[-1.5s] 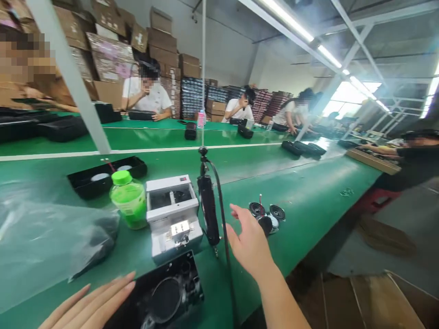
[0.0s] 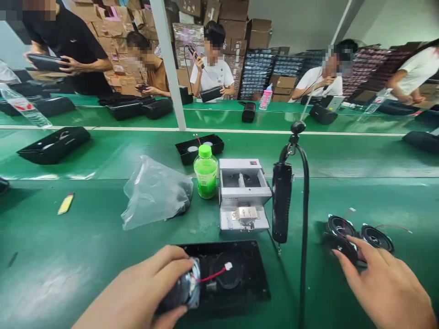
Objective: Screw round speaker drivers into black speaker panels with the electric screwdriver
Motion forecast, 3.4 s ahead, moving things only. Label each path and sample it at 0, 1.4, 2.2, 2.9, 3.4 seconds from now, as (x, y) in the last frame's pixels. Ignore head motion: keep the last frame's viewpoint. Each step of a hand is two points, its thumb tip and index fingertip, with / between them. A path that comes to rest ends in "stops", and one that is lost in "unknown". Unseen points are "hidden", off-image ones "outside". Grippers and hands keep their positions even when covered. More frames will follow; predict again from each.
round speaker driver with red wire: (182, 286) hidden (199, 271) (196, 270) (195, 269)
round speaker driver with red wire: (342, 247) hidden (231, 268) (228, 273) (228, 273)
cluster of round speaker drivers: (361, 238) (361, 238) (361, 238) (361, 238) (346, 232)
left hand: (170, 298)/(198, 271) (204, 274)/(213, 279) (188, 272)/(201, 274) unknown

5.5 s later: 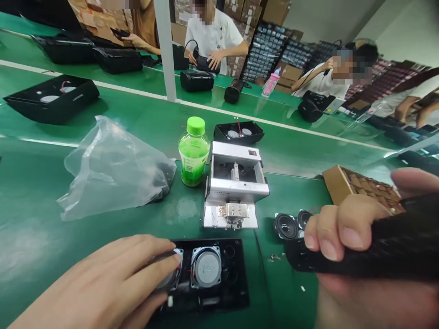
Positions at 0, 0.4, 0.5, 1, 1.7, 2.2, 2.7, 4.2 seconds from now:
black electric screwdriver: hidden (326, 189) (317, 189) (342, 191) (419, 254) (362, 289) (295, 254) (286, 239)
left hand: (155, 283)/(180, 254) (168, 301)/(192, 248) (169, 293)/(193, 254) (192, 289)/(195, 276) (180, 289)/(189, 277) (194, 291)/(204, 279) (190, 295)/(202, 282) (189, 292)/(202, 279)

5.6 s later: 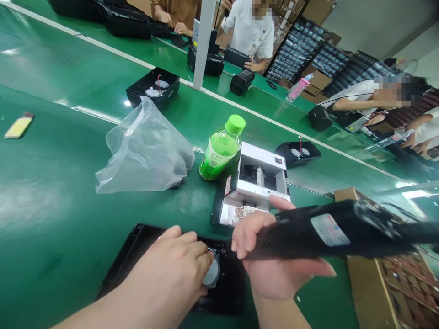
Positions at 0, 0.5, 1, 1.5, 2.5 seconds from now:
black electric screwdriver: (316, 232) (311, 293) (308, 289) outside (422, 216)
left hand: (200, 285)/(207, 265) (203, 285)/(204, 276) (203, 285)/(204, 273) (199, 286)/(209, 268) (182, 318)/(207, 234)
right hand: (351, 277)/(277, 200) (286, 284)/(258, 229) outside/(262, 234) unknown

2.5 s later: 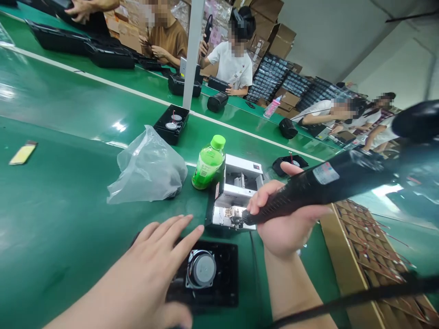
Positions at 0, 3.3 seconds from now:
black electric screwdriver: (316, 186) outside
left hand: (185, 313)/(203, 233) (210, 298)/(221, 280)
right hand: (344, 206)/(281, 166) outside/(246, 327)

